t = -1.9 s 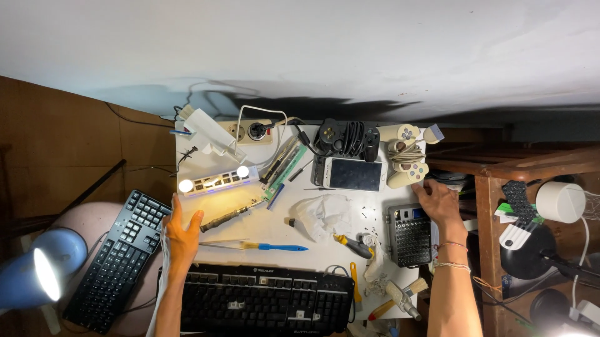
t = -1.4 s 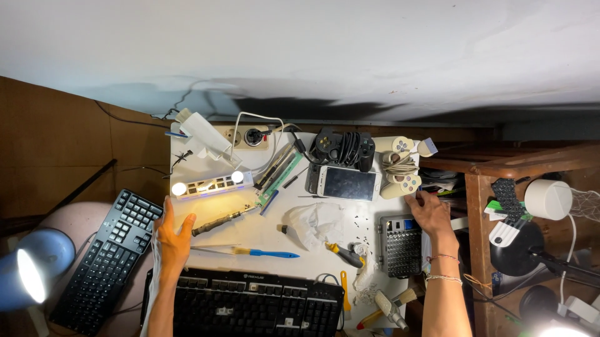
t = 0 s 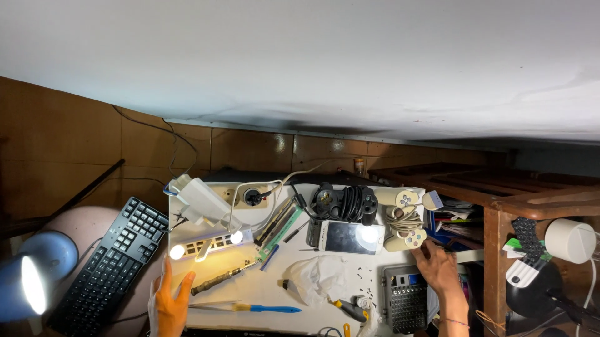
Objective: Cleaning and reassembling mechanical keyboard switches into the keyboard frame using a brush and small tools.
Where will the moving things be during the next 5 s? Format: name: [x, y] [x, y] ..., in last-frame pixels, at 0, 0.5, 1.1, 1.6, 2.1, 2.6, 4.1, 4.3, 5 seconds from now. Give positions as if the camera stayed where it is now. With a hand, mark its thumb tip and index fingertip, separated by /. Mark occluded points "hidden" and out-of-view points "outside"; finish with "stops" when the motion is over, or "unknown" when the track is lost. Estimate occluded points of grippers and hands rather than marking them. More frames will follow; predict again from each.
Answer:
white-topped desk: [295, 286] [296, 291] [297, 291] [299, 292] [297, 286] [281, 259] [278, 267] [277, 262] [280, 257]
left hand: [191, 275]/[164, 256] [191, 282]/[163, 262] [191, 285]/[172, 278] [194, 293]/[174, 288] [195, 298]/[175, 291] [190, 246]/[172, 228] [151, 232]/[153, 227] [151, 220]/[151, 218] [161, 231]/[152, 221]
right hand: [414, 246]/[426, 239] [420, 253]/[433, 246] [412, 247]/[428, 241] [411, 241]/[429, 233] [414, 241]/[421, 238] [388, 188]/[388, 182] [313, 174]/[328, 189] [314, 168]/[328, 184] [317, 163]/[327, 178]

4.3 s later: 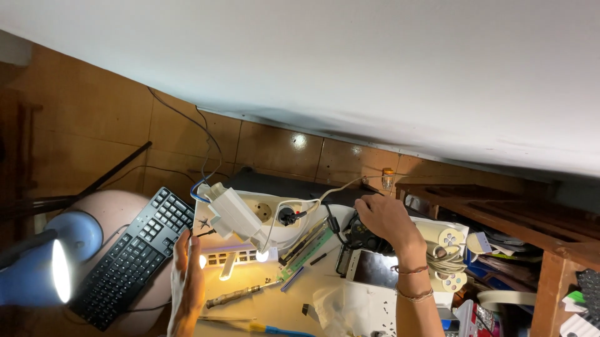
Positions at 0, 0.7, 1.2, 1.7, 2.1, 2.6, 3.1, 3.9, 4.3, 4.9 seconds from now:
white-topped desk: [312, 301] [315, 294] [316, 292] [317, 287] [314, 274] [318, 258] [318, 253] [320, 248] [315, 240] [318, 254]
left hand: [191, 237]/[186, 228] [195, 244]/[185, 230] [195, 241]/[186, 229] [198, 231]/[189, 227] [187, 229]/[179, 231] [188, 231]/[180, 230] [192, 214]/[184, 220] [211, 196]/[195, 198] [214, 188]/[197, 188] [214, 211]/[193, 210]
right hand: [360, 201]/[374, 221] [364, 196]/[373, 214] [366, 195]/[376, 210] [368, 189]/[377, 207] [358, 169]/[368, 184] [343, 152]/[360, 167] [346, 150]/[357, 154] [369, 161]/[374, 155] [367, 155]/[374, 157] [448, 336]/[432, 329]

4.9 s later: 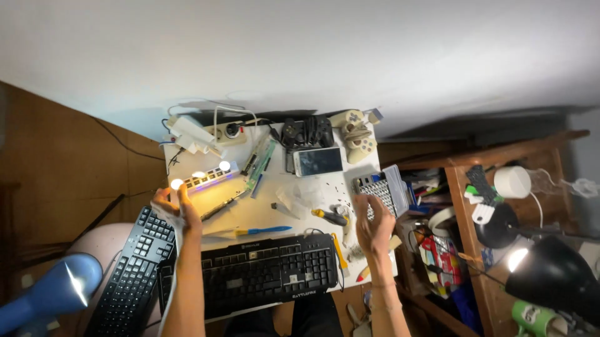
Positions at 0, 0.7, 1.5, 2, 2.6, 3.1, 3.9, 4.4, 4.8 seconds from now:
left hand: [185, 185]/[168, 191] [423, 314]/[415, 307] [407, 334]/[402, 331] outside outside outside outside [356, 235]/[354, 229] [347, 202]/[348, 192]
right hand: [361, 197]/[354, 201] [389, 262]/[381, 258] [391, 291]/[377, 289] outside/[363, 330] outside outside outside [369, 243]/[366, 237] [358, 217]/[359, 211]

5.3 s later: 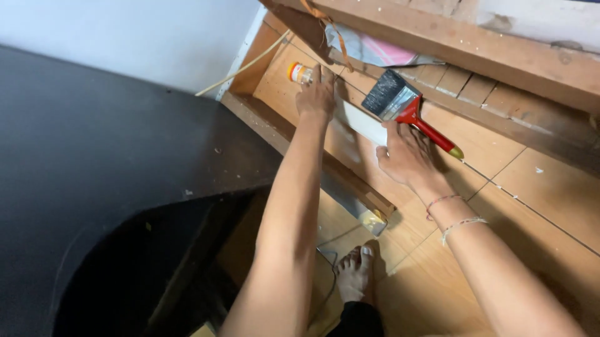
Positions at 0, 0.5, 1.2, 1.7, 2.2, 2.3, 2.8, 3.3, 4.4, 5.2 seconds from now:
small clear jar with orange lid: [303, 75] [313, 66] [309, 95] [310, 93] [333, 116] [337, 118] [361, 141] [379, 161] [384, 178] outside
white power strip with orange switch: [367, 126] [364, 127] [373, 139] [382, 142] [396, 154] [400, 157] [403, 171] [391, 199] stops
wide red-handled paintbrush: [406, 110] [406, 110] [406, 110] [406, 110] [406, 110] [406, 110] [406, 110] [386, 127] [415, 163] [439, 193]
left hand: [327, 100]/[328, 71] [323, 106]/[323, 78] [341, 111]/[310, 87] [321, 119]/[316, 102] [357, 129]/[327, 108] [364, 121]/[335, 117] [376, 143]/[368, 141] [388, 160]/[378, 162] [395, 191]/[381, 180] unknown
right hand: [380, 148]/[383, 128] [380, 151]/[383, 129] [386, 163]/[394, 141] [396, 170]/[405, 147] [417, 170]/[429, 156] [424, 181]/[437, 168] [411, 194]/[444, 168] [404, 169]/[412, 159] [438, 226]/[440, 213] unknown

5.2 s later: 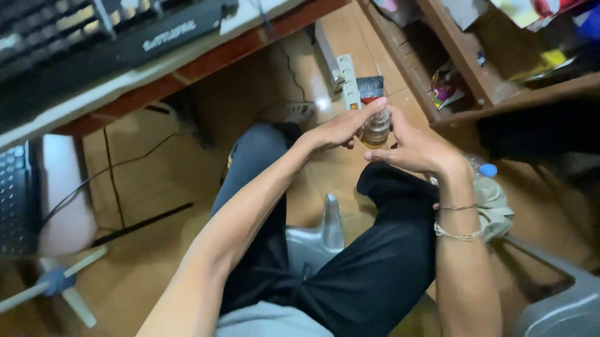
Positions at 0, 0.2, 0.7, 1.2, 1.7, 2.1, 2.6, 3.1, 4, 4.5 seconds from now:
small clear jar with orange lid: [375, 128] [355, 154] [371, 160] [393, 166] [399, 160] [392, 156] [389, 154] [371, 146] outside outside
left hand: [390, 104]/[377, 121] [359, 145]/[352, 143] [378, 182]/[371, 161] [403, 181]/[397, 162] [414, 181]/[412, 157] [406, 175]/[404, 154] [392, 168]/[389, 140] [278, 154]/[263, 104] outside unknown
right hand: [360, 152]/[374, 108] [335, 169]/[346, 143] [356, 179]/[362, 150] [397, 188]/[398, 156] [396, 179]/[414, 161] [392, 179]/[405, 159] [388, 176]/[400, 152] [342, 168]/[353, 131] outside outside

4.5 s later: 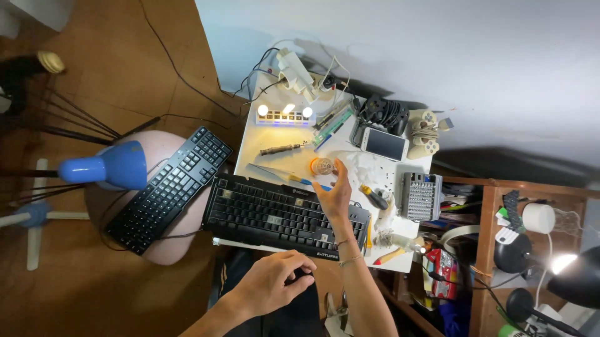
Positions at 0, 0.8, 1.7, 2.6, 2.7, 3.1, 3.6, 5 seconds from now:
left hand: [312, 278]/[313, 271] [314, 317]/[307, 285] outside/[262, 335] outside outside outside outside outside
right hand: [314, 182]/[336, 160] [373, 299]/[359, 268] [256, 318]/[235, 285] outside outside outside outside outside

